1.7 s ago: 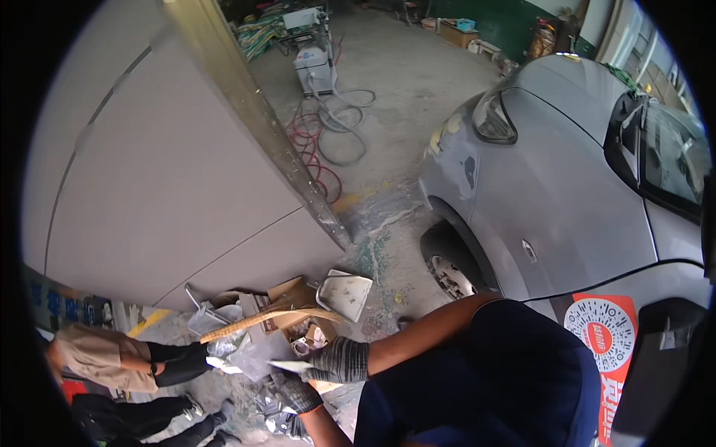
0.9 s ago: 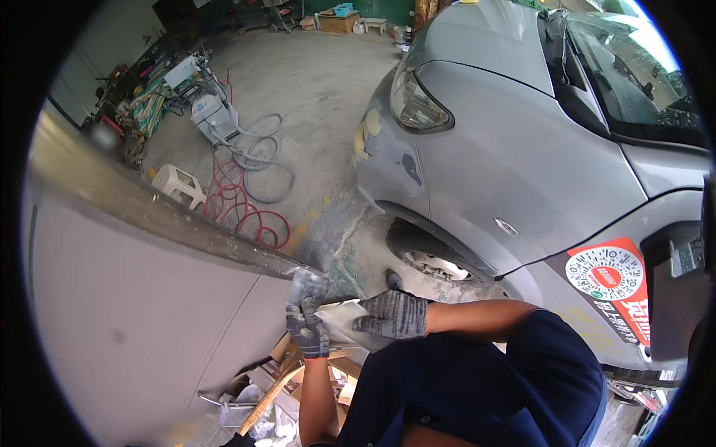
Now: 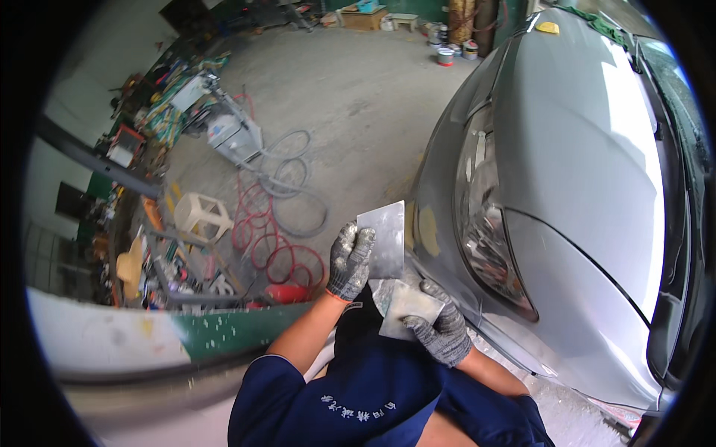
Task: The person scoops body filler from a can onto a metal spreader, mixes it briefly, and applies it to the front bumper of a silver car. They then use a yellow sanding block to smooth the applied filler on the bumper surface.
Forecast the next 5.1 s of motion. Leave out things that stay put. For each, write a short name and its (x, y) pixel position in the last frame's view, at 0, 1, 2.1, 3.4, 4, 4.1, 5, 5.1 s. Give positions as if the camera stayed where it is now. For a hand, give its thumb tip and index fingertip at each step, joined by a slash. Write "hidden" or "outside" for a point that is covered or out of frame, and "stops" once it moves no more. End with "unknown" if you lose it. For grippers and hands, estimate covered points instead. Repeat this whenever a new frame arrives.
metal spreader (mixing plate): (383, 238) (320, 75) (396, 4) (448, 63) (444, 68) (444, 69) (451, 58) (452, 59)
metal spreader (mixing blade): (407, 311) (345, 83) (410, 9) hidden (431, 69) (431, 70) (442, 59) (443, 60)
left hand: (369, 231)/(371, 230) (324, 64)/(321, 70) (395, 5)/(398, 8) (442, 58)/(454, 58) (442, 61)/(454, 59) (442, 61)/(454, 59) (449, 48)/(458, 52) (450, 47)/(458, 52)
right hand: (409, 323)/(418, 288) (336, 64)/(339, 72) outside (446, 65)/(443, 65) (443, 70)/(441, 71) (443, 71)/(441, 72) (451, 58)/(452, 60) (452, 59)/(453, 61)

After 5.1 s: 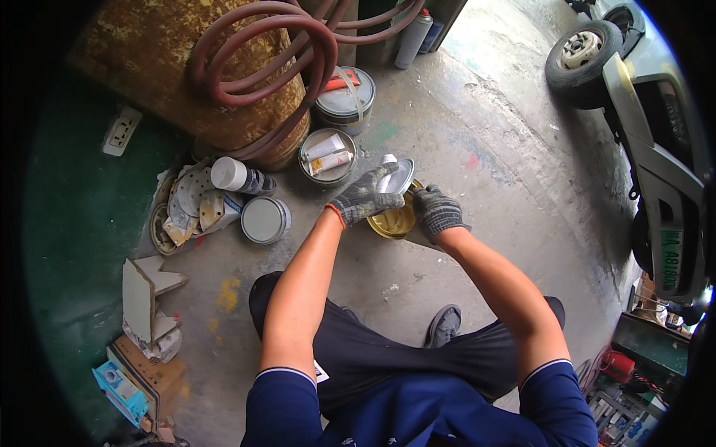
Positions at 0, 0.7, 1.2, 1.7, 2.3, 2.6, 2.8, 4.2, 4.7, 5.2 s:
metal spreader (mixing plate): (411, 201) (409, 211) (466, 208) (536, 185) (501, 180) (478, 178) (471, 189) (429, 229) (432, 232) (425, 232)
metal spreader (mixing blade): (422, 237) (443, 246) (498, 258) (524, 235) (500, 233) (485, 234) (488, 228) (454, 252) (455, 254) (449, 255)
round white filler can lid: (396, 180) (396, 176) (393, 179) (397, 205) stops
white hardener tube: (386, 170) (384, 169) (384, 171) (393, 193) (396, 216) (404, 207) (402, 215) (452, 244) (443, 245) (441, 246)
left hand: (402, 204)/(395, 168) (400, 198)/(393, 165) (394, 206)/(387, 167) (401, 236)/(394, 195) (393, 195)/(388, 183) (388, 150)/(405, 183) (394, 162)/(403, 192) (437, 257)/(442, 251) (429, 259)/(436, 248) (430, 259)/(433, 242)
right hand: (420, 203)/(417, 198) (417, 208)/(417, 205) (502, 217)/(500, 209) (529, 179)/(510, 170) (496, 181)/(491, 174) (482, 183)/(479, 185) (485, 184)/(477, 186) (456, 213)/(445, 204) (461, 217)/(447, 209) (455, 218)/(441, 209)

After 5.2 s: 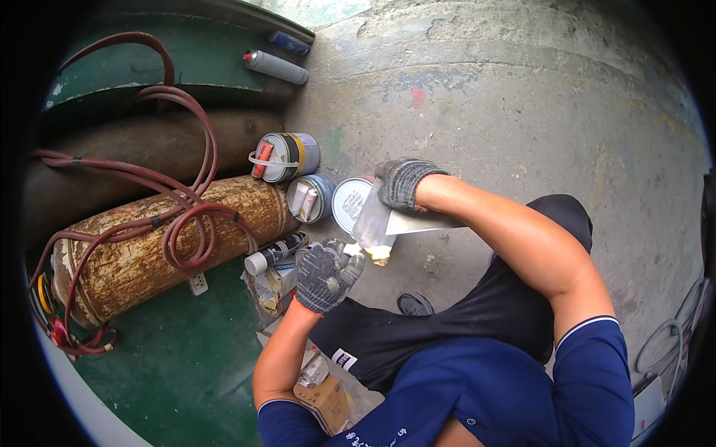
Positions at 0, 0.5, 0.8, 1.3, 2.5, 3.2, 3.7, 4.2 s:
metal spreader (mixing plate): (375, 223) (375, 222) (375, 223) (373, 220) (254, 320) hidden hidden hidden
metal spreader (mixing blade): (420, 223) (419, 223) (419, 223) (418, 221) (359, 446) hidden hidden hidden
white hardener tube: (350, 250) (350, 248) (350, 248) (350, 245) (357, 210) stops
left hand: (359, 261)/(351, 247) (358, 260)/(351, 250) (358, 259)/(351, 253) (359, 253)/(346, 252) (247, 401)/(232, 333) unknown
right hand: (391, 193)/(389, 185) (389, 192)/(389, 183) (388, 192)/(389, 183) (388, 191)/(389, 183) (288, 348)/(284, 322) unknown

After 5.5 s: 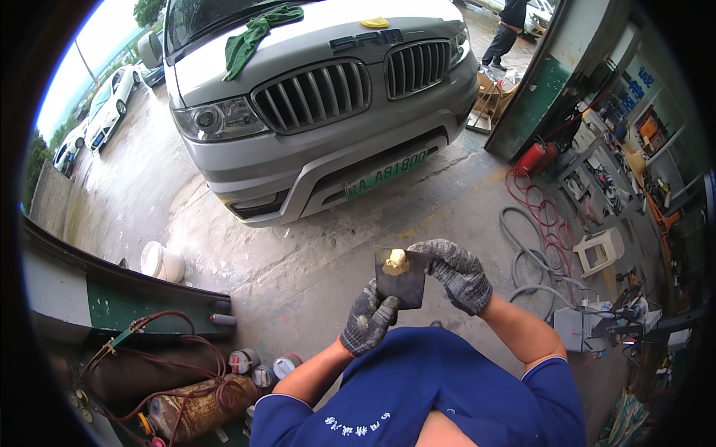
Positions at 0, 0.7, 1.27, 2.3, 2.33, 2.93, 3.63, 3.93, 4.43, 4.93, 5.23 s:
metal spreader (mixing plate): (399, 278) (432, 240) (421, 242) (427, 245) (433, 255) (429, 249) (429, 248) (418, 229) (427, 247) (437, 250) (424, 217)
metal spreader (mixing blade): (412, 250) (448, 199) (478, 194) (451, 210) (455, 221) (454, 209) (444, 210) (441, 242) (455, 200) (470, 188) (450, 224)
left hand: (395, 299)/(398, 288) (439, 261)/(436, 251) (435, 264)/(431, 259) (440, 273)/(435, 259) (441, 272)/(436, 257) (436, 274)/(434, 263) (436, 272)/(433, 263) (438, 271)/(436, 259) (437, 271)/(434, 264) (441, 274)/(440, 265) (445, 267)/(442, 250)
right hand: (433, 264)/(425, 242) (466, 208)/(453, 190) (486, 209)/(482, 186) (471, 234)/(464, 214) (473, 240)/(469, 223) (465, 220)/(455, 203) (458, 221)/(443, 203) (458, 261)/(450, 252) (476, 216)/(470, 199) (487, 194)/(481, 165) (466, 252)/(459, 236)

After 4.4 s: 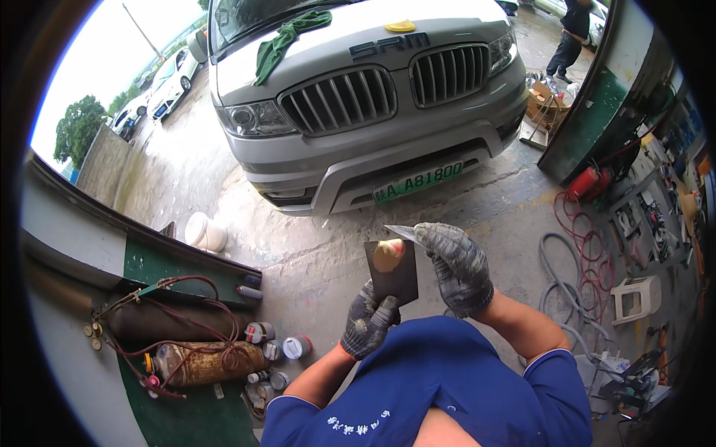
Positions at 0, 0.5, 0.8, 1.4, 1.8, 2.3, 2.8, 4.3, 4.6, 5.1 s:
metal spreader (mixing plate): (392, 272) (403, 277) (391, 242) (391, 270) (375, 265) (387, 238) (403, 266) (402, 260) (396, 236) (401, 259)
metal spreader (mixing blade): (405, 234) (428, 222) (389, 258) (401, 232) (406, 251) (385, 261) (414, 235) (417, 232) (389, 265) (411, 225)
left hand: (395, 298)/(396, 289) (398, 302)/(403, 293) (402, 297)/(403, 279) (392, 296)/(394, 285) (383, 291)/(382, 281) (402, 290)/(405, 279) (397, 292)/(401, 282) (400, 286)/(404, 274) (403, 287)/(405, 260) (399, 285)/(402, 275)
right hand: (432, 254)/(419, 235) (449, 232)/(448, 196) (407, 290)/(388, 274) (422, 254)/(409, 235) (431, 261)/(417, 246) (409, 285)/(390, 274) (427, 253)/(414, 232) (428, 246)/(415, 227) (411, 287)/(388, 278) (437, 240)/(423, 220)

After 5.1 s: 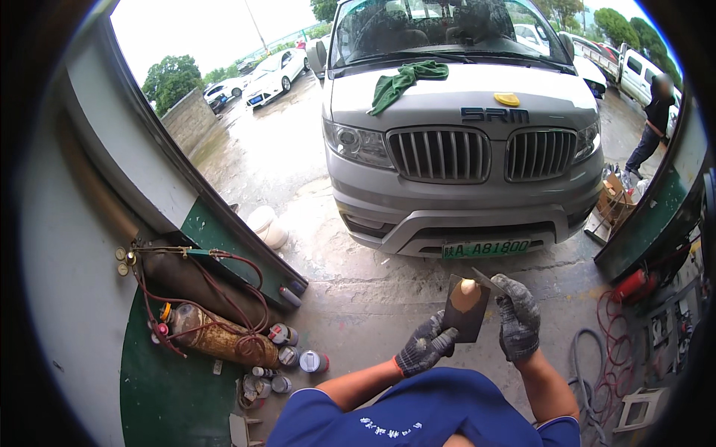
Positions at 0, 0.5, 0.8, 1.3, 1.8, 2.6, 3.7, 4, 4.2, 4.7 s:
metal spreader (mixing plate): (465, 310) (470, 314) (464, 308) (475, 319) (463, 296) (455, 302) (459, 309) (455, 294) (466, 315) (462, 290)
metal spreader (mixing blade): (487, 282) (523, 278) (487, 283) (506, 284) (455, 324) (481, 305) (488, 281) (451, 324) (521, 276) (454, 317)
right hand: (503, 299)/(498, 280) (533, 289)/(540, 267) (501, 303)/(495, 286) (519, 295)/(526, 270) (475, 338)/(464, 327) (493, 321)/(490, 302) (498, 298)/(496, 276) (471, 338)/(461, 326) (524, 291)/(533, 267) (467, 338)/(455, 328)

